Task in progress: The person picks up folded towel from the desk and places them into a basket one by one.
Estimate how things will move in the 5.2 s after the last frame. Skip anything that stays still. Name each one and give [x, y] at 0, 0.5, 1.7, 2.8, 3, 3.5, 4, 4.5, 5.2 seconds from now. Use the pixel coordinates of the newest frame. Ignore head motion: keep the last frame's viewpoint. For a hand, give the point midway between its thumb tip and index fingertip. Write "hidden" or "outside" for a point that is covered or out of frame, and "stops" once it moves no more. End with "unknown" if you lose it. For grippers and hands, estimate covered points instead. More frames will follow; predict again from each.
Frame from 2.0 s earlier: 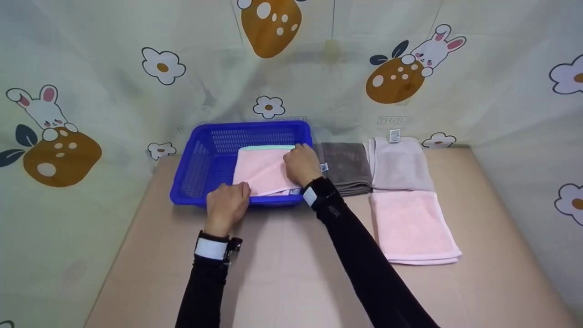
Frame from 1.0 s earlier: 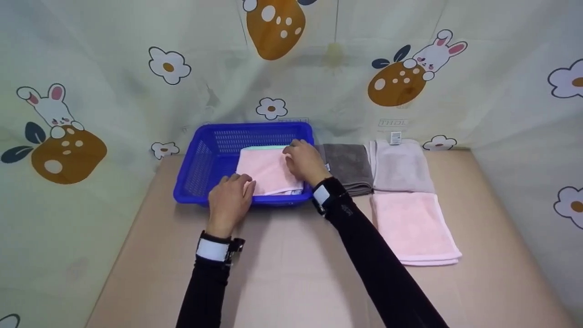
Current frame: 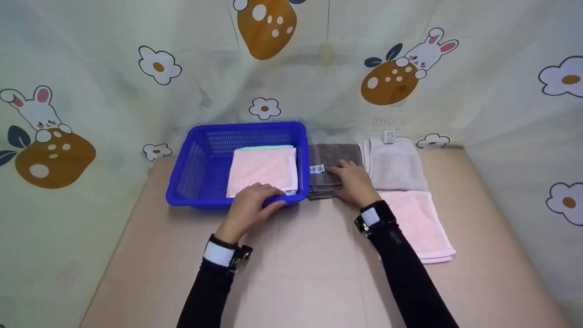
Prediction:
folded dark gray-brown towel: [335, 169] [335, 172] [336, 238] [338, 249] [338, 249] [338, 248] [338, 248] [341, 250] [340, 245]
left hand: [282, 202] [282, 203] [282, 202] [298, 223] [292, 225] [303, 240] [312, 236] [312, 232] [310, 223]
right hand: [328, 183] [327, 187] [334, 251] [342, 223] [354, 211] [355, 220] [354, 228] [353, 229] [357, 225]

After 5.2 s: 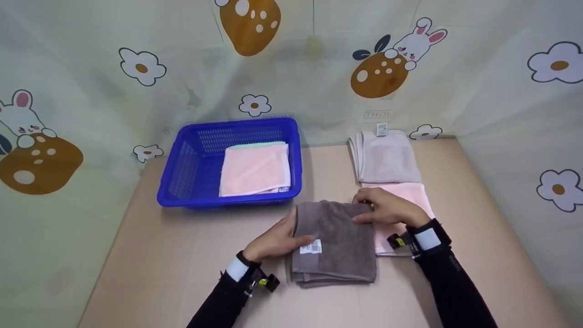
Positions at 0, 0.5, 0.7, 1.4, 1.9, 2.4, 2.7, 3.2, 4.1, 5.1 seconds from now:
folded dark gray-brown towel: [333, 241] [335, 228] [333, 221] [317, 198] [311, 195] [292, 174] [269, 165] [250, 159] [253, 162] [255, 164]
left hand: [303, 219] [303, 209] [299, 206] [291, 195] [284, 195] [261, 180] [235, 171] [227, 174] [233, 178] [233, 182]
right hand: [351, 220] [352, 207] [349, 195] [345, 170] [327, 180] [309, 160] [289, 153] [271, 149] [270, 155] [277, 168]

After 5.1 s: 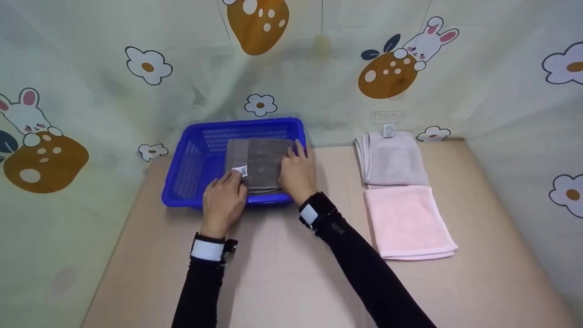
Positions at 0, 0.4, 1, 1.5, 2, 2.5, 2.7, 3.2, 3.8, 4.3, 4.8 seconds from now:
folded pink towel: [409, 221] [409, 221] [409, 221] [409, 221] [409, 221] [409, 221] [409, 221] [409, 221] [404, 222] [365, 224] [345, 224]
right hand: [282, 168] [278, 165] [279, 164] [278, 162] [279, 157] [355, 155] [393, 166] [426, 194] [414, 205] [374, 201] [354, 201]

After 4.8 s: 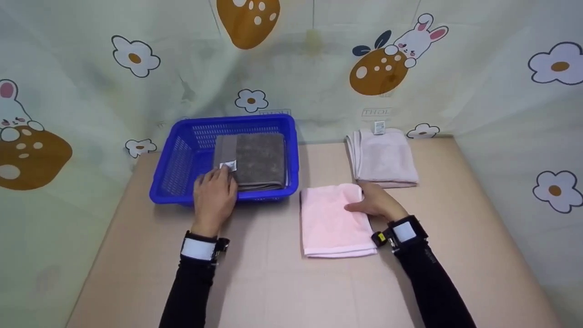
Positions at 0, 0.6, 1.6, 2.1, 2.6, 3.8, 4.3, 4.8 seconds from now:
folded pink towel: [336, 220] [337, 219] [339, 220] [340, 219] [344, 213] [299, 179] [260, 157] [248, 158]
left hand: [227, 174] [300, 220] [322, 232] [321, 228] [325, 224] [269, 186] [227, 166] [217, 168]
right hand: [345, 198] [346, 197] [347, 196] [348, 198] [354, 193] [321, 162] [286, 134] [270, 135]

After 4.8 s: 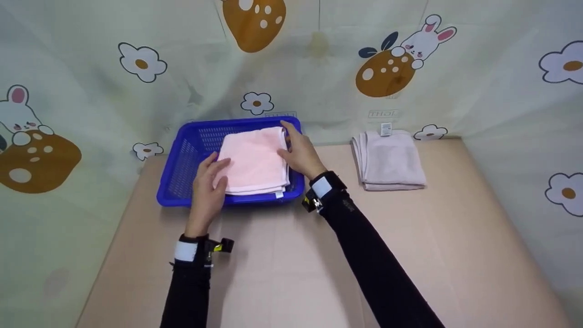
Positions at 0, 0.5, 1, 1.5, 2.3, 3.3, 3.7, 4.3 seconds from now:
left hand: [223, 171] [228, 171] [232, 177] stops
right hand: [276, 138] [276, 133] [275, 143] [277, 146] [273, 145] [285, 145] [328, 154] [363, 178]

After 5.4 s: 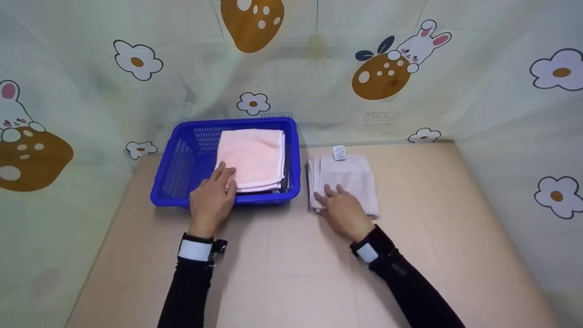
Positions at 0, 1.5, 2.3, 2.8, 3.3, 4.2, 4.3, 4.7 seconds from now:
folded pale lilac-gray towel: [343, 185] [336, 193] [336, 203] [335, 207] [337, 209] [355, 193] [354, 189] [349, 183]
left hand: [230, 177] [304, 211] [307, 225] [308, 220] [313, 223] [323, 211] [322, 208] [320, 207]
right hand: [313, 205] [359, 174] [350, 204] [347, 206] [349, 206] [368, 186] [369, 184] [365, 178]

